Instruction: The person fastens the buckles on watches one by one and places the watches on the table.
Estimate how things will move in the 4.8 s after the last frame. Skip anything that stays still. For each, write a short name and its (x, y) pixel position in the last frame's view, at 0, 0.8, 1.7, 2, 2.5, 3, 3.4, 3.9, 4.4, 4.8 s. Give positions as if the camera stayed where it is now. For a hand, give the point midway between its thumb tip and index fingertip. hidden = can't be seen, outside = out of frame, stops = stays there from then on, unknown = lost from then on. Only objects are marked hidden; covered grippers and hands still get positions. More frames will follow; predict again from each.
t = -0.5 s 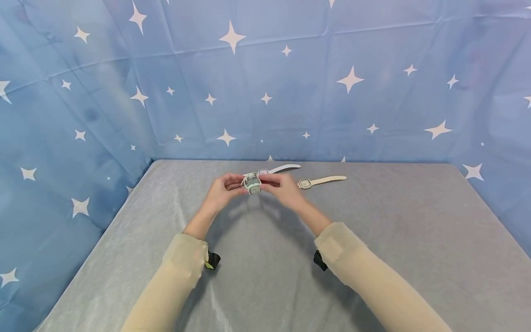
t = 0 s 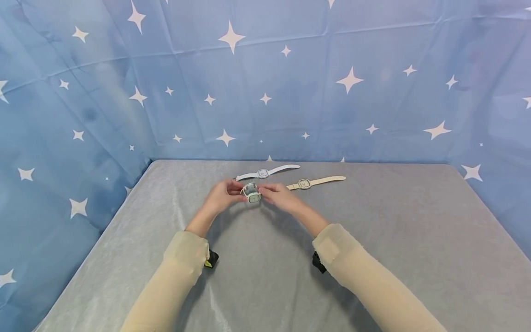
left hand: (252, 193) (253, 200) (253, 195) (254, 191) (257, 189) (263, 188) (268, 189) (277, 186) (290, 181) (298, 182)
right hand: (263, 188) (263, 194) (264, 190) (267, 187) (272, 185) (280, 183) (285, 182) (294, 179) (306, 172) (315, 170)

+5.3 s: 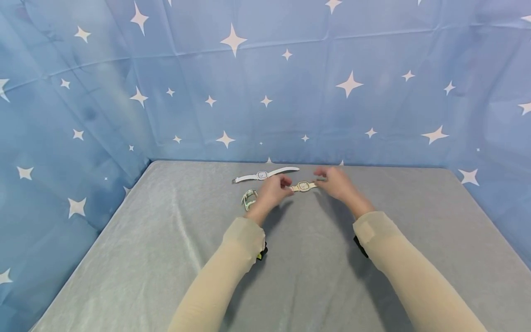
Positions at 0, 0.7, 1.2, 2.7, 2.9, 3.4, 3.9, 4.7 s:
cream watch: (303, 186) (304, 189) (305, 191) (308, 193) stops
right hand: (321, 178) (324, 189) (329, 191) (334, 192) (335, 192) (336, 193) stops

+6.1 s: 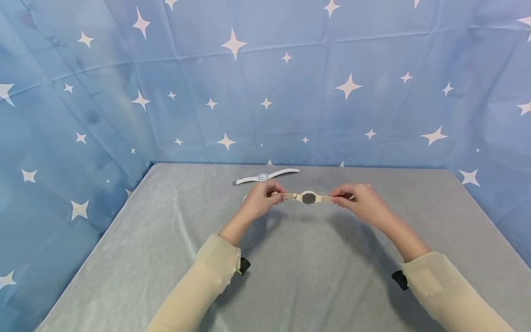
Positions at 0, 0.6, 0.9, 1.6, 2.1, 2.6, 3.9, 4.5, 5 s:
cream watch: (309, 197) (308, 200) (307, 198) (304, 192) (303, 190) (303, 191) (303, 171) (298, 176) (297, 177)
left hand: (291, 195) (291, 196) (290, 194) (286, 188) (285, 190) (284, 189) (293, 169) (283, 170) (278, 171)
right hand: (338, 201) (339, 202) (339, 199) (342, 188) (340, 188) (340, 186) (312, 191) (326, 176) (327, 176)

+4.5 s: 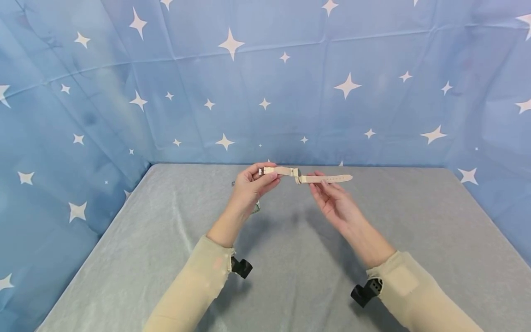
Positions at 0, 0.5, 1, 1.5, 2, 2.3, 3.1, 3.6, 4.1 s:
cream watch: (297, 176) (296, 177) (296, 181) (296, 183) (297, 187) (299, 189) (303, 193) stops
left hand: (282, 170) (277, 171) (275, 172) (274, 170) (275, 171) (278, 174) (285, 178) (291, 181) (294, 185)
right hand: (325, 176) (326, 176) (328, 176) (329, 175) (327, 176) (324, 177) (321, 183) (316, 192) (315, 196)

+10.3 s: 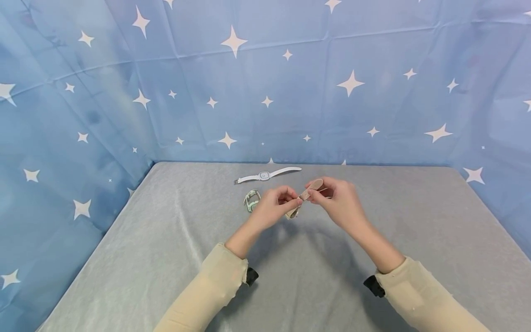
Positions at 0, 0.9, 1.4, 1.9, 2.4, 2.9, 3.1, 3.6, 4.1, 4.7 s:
cream watch: (298, 203) (297, 205) (292, 209) (290, 214) (293, 217) (294, 217) (295, 215) (295, 215) (295, 216) (300, 219)
left hand: (307, 202) (308, 201) (305, 203) (303, 200) (309, 210) stops
right hand: (314, 193) (311, 195) (308, 198) (306, 207) (308, 211) (307, 210) (309, 206) (308, 204) (307, 207) (311, 211)

